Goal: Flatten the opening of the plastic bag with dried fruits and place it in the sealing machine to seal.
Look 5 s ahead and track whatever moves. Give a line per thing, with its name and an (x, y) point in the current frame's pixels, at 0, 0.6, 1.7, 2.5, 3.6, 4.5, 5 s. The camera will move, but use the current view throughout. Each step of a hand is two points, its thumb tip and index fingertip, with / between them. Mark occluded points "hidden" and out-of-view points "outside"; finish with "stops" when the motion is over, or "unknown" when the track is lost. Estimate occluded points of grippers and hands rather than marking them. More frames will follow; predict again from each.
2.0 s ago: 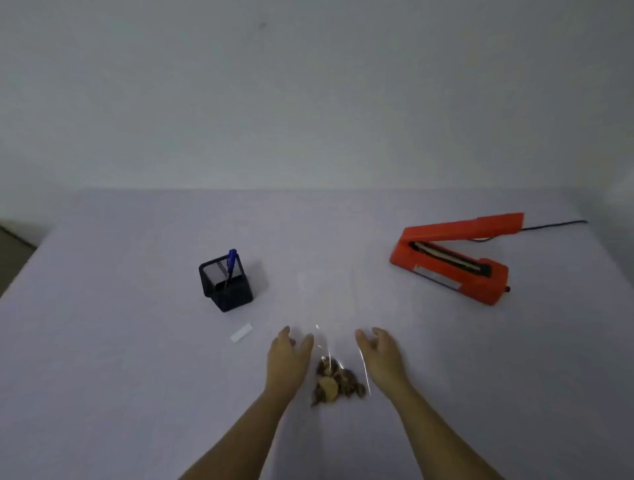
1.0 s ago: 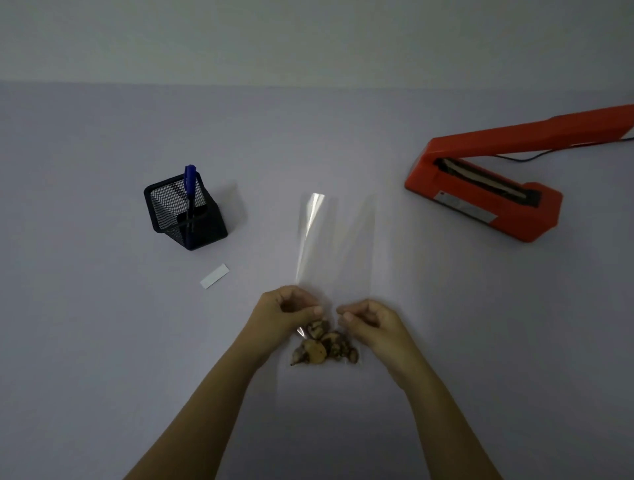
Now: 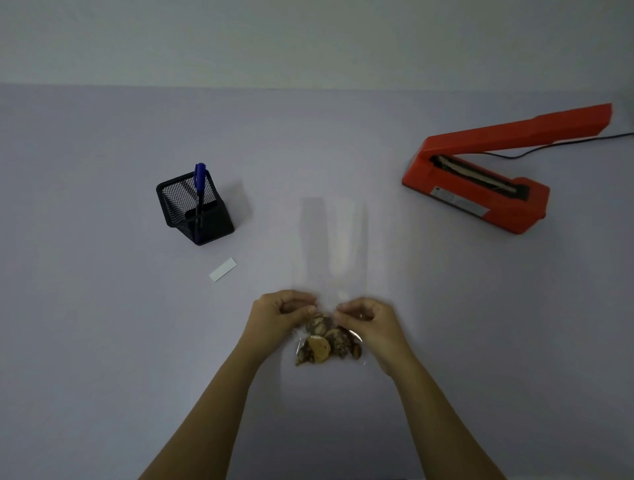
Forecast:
left hand: (313, 309)/(316, 299) (320, 301)/(318, 302) (314, 302)/(318, 296) (305, 300)/(313, 286) (315, 302)/(315, 229) (319, 288)/(321, 227) (311, 287)/(313, 279)
right hand: (333, 316)/(338, 308) (336, 302)/(336, 297) (342, 306)/(339, 299) (334, 302)/(332, 288) (332, 302)/(340, 228) (331, 305)/(332, 234) (330, 299)/(335, 265)

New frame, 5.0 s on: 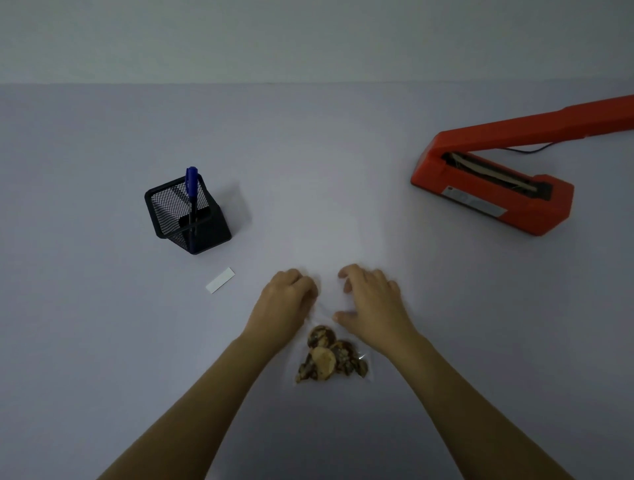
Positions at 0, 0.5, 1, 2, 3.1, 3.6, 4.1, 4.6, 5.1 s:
left hand: (311, 296)/(313, 287) (323, 298)/(320, 251) (320, 298)/(313, 244) (318, 302)/(324, 224) (314, 300)/(305, 307) (307, 301)/(306, 309) (320, 320)/(313, 316) (318, 324)/(324, 320) (319, 323)/(327, 317)
right hand: (332, 310)/(336, 272) (331, 313)/(336, 251) (330, 311)/(338, 247) (334, 312)/(340, 227) (338, 310)/(372, 296) (336, 329)/(348, 329) (336, 333)/(338, 321) (332, 332)/(333, 327) (334, 331)/(335, 326)

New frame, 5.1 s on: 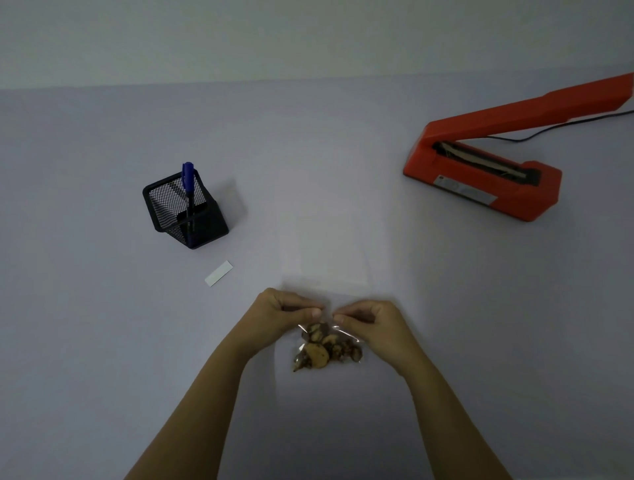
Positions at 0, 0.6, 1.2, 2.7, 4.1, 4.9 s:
clear plastic bag of dried fruits: (329, 302) (332, 296) (340, 300) (483, 231) (469, 231) (463, 231)
red heat sealing machine: (483, 169) (483, 169) (483, 169) (483, 169) (478, 171) (470, 173)
left hand: (319, 312)/(327, 306) (320, 305)/(321, 276) (333, 298)/(335, 265) (457, 181)/(466, 200) (448, 183)/(455, 203) (445, 182)/(451, 203)
right hand: (335, 320)/(335, 315) (342, 303)/(370, 267) (352, 300)/(361, 257) (518, 214)/(522, 192) (576, 149)/(562, 130) (558, 166)/(544, 142)

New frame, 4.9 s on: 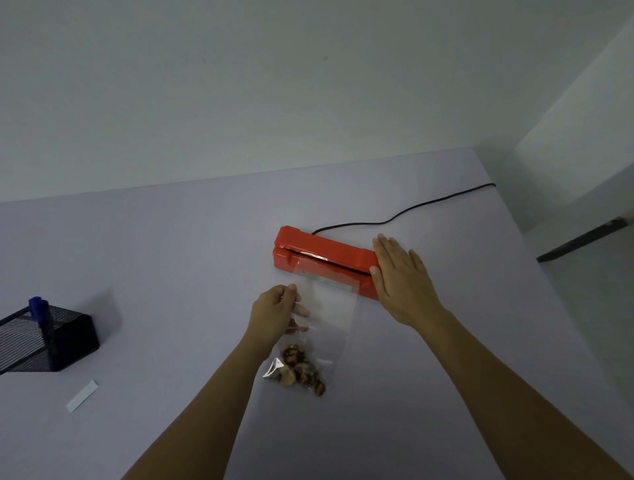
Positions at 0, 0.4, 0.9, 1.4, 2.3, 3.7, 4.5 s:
left hand: (292, 285)/(301, 302) (292, 287)/(300, 304) (292, 287)/(300, 305) (294, 288)/(302, 306) (293, 287)/(301, 306) (292, 287)/(301, 302) (301, 281)/(309, 253)
right hand: (378, 267)/(380, 238) (376, 267)/(379, 239) (377, 268)/(380, 239) (377, 267)/(381, 240) (377, 267)/(380, 241) (272, 196)/(284, 139) (357, 276)/(357, 292)

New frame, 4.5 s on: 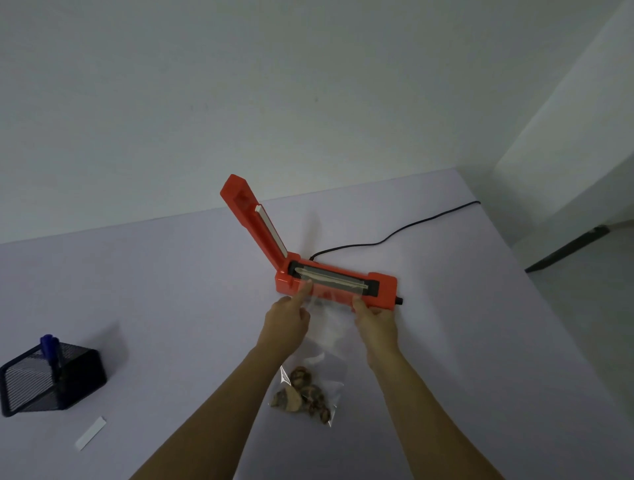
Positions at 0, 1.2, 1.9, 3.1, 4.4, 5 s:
clear plastic bag of dried fruits: (318, 351) (320, 340) (320, 339) (318, 335) (308, 337) (249, 415)
left hand: (303, 304)/(309, 277) (302, 304)/(312, 279) (303, 302)/(311, 276) (301, 304)/(305, 276) (292, 309)/(280, 283) (205, 398)/(205, 395)
right hand: (356, 297)/(357, 312) (349, 287)/(347, 299) (350, 293)/(347, 301) (341, 274)/(336, 284) (317, 282)/(316, 271) (269, 421)/(276, 387)

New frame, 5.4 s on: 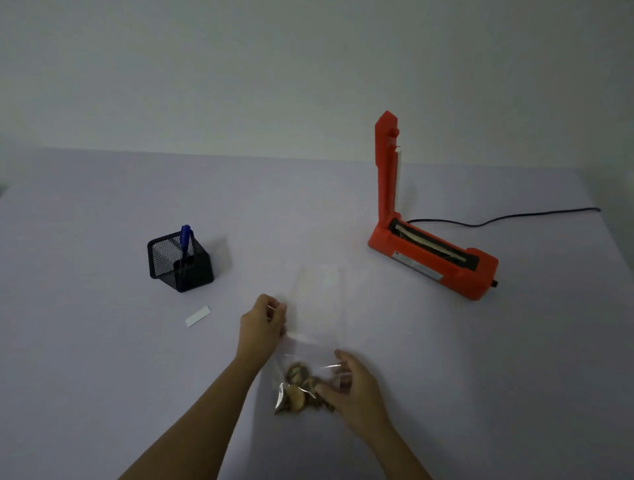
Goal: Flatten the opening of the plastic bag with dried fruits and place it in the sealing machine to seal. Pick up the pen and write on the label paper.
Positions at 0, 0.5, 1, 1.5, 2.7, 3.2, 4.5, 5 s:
clear plastic bag of dried fruits: (312, 346) (295, 337) stops
blue marker pen: (184, 247) (184, 247) (184, 247) (169, 240) (224, 253) (267, 294) (233, 301) (234, 304)
small blue pen cap: hidden hidden hidden hidden hidden (142, 333) (126, 325) (126, 325)
left hand: (281, 303)/(279, 310) (271, 293)/(266, 277) (150, 251)/(153, 245) (149, 252)/(147, 244) (155, 290)/(157, 328) (134, 333)/(141, 331) (193, 328)/(190, 314) (188, 322)/(192, 321)
right hand: (315, 389)/(332, 354) (320, 359)/(343, 331) (195, 235)/(202, 221) (165, 226)/(166, 214) (226, 223)/(204, 256) (224, 274)/(229, 289) (193, 290)/(202, 308) (194, 290)/(206, 310)

